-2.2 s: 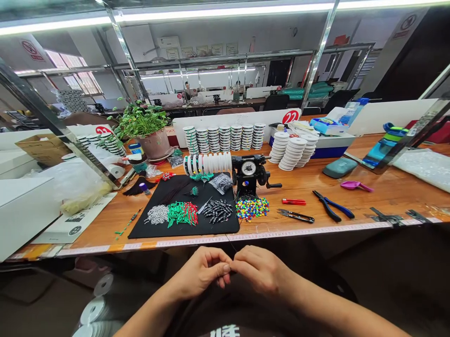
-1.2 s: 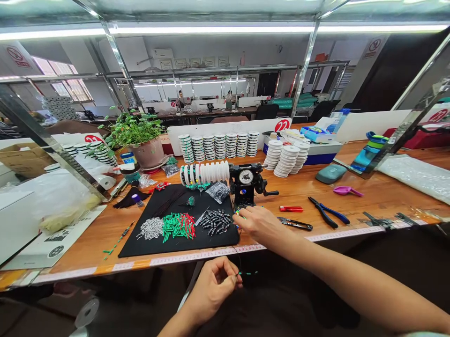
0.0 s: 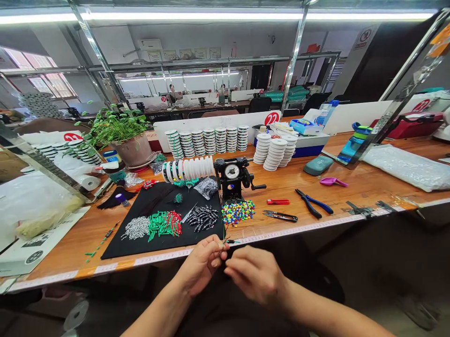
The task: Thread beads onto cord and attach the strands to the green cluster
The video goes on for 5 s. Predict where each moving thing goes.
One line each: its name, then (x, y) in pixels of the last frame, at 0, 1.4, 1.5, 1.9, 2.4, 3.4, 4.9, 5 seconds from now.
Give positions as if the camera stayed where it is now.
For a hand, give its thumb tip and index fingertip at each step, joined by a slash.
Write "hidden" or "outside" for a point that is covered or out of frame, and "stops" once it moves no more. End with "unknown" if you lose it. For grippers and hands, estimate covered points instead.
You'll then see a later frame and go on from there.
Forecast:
green cord with beads and fittings: (229, 243) (221, 236) (220, 239) (223, 239) (226, 242) stops
left hand: (228, 244)/(220, 250) (218, 241)/(217, 246) (221, 242)/(216, 247) (226, 240)/(217, 246) (220, 239)/(223, 247) (219, 240)/(224, 247) (221, 235)/(224, 239) (224, 235)/(223, 240)
right hand: (231, 261)/(226, 262) (225, 226)/(226, 231) (225, 241)/(225, 248) (218, 248)/(216, 253) (221, 220)/(219, 227) (228, 236)/(223, 240) (221, 221)/(220, 226) (227, 223)/(227, 228)

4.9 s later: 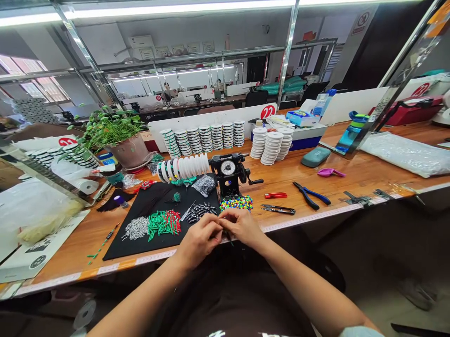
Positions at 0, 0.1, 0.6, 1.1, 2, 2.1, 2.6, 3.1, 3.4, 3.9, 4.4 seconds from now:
left hand: (219, 232)/(222, 236) (222, 233)/(221, 237) (222, 239)/(222, 242) (218, 235)/(221, 238) (219, 239)/(224, 242) (219, 239)/(225, 241) (219, 239)/(217, 243) (223, 241)/(219, 244) (220, 242)/(219, 245) stops
right hand: (219, 219)/(219, 223) (225, 221)/(224, 225) (229, 242)/(224, 246) (219, 219)/(219, 223) (220, 225)/(219, 231) (217, 223)/(219, 229) (225, 245)/(222, 246) (225, 243)/(221, 247) (226, 248)/(223, 254) (219, 242)/(220, 243) (217, 251)/(220, 252)

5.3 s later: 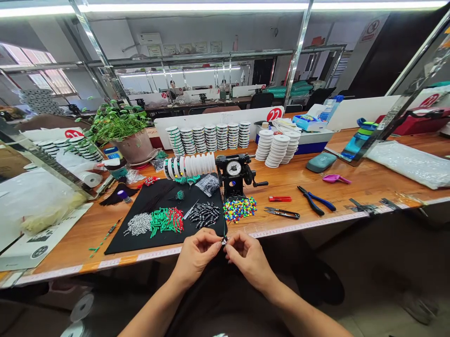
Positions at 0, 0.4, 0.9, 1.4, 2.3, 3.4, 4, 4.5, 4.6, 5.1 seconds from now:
left hand: (224, 245)/(223, 244) (224, 245)/(223, 245) (225, 244)/(224, 245) (225, 244)/(225, 246) (225, 244)/(224, 248) (223, 242)/(222, 245) (223, 245)/(225, 243) (219, 236)/(223, 236) stops
right hand: (224, 246)/(229, 250) (225, 247)/(230, 251) (224, 243)/(223, 247) (226, 245)/(225, 249) (221, 236)/(222, 241) (227, 228)/(225, 227) (225, 241)/(221, 238) (229, 235)/(226, 238) stops

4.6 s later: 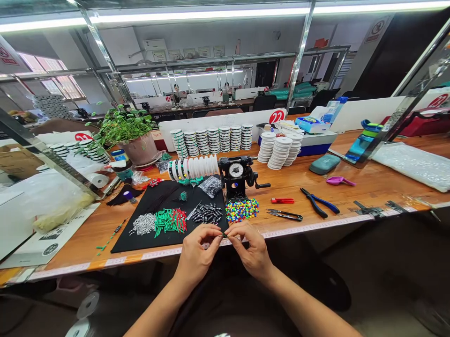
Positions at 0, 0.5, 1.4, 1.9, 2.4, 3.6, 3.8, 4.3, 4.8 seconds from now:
green cord with beads and fittings: (226, 236) (228, 237) (228, 245) (228, 259) (232, 259) (228, 260) (226, 260) (226, 261) (217, 267)
left hand: (221, 236)/(223, 238) (220, 236)/(227, 240) (228, 245)/(225, 253) (200, 249)/(196, 255) (196, 208)/(195, 209) (214, 265)/(221, 271) (218, 264)/(223, 264) (222, 279)/(228, 281) (217, 284)/(220, 282)
right hand: (232, 236)/(228, 239) (231, 236)/(230, 241) (232, 245)/(229, 248) (227, 273)/(222, 279) (231, 264)/(230, 270) (225, 261)/(226, 265) (224, 263)/(225, 268) (235, 265)/(230, 272) (223, 275)/(229, 281)

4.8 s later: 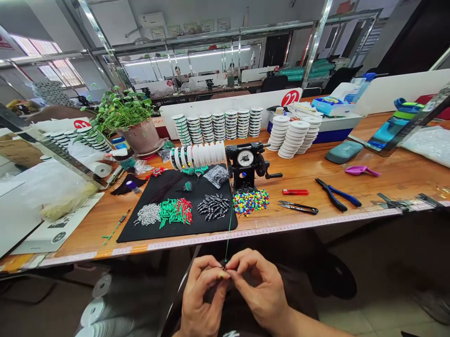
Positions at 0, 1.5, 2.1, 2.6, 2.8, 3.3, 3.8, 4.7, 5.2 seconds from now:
left hand: (225, 277)/(229, 276) (226, 283)/(231, 284) (227, 284)/(233, 287) stops

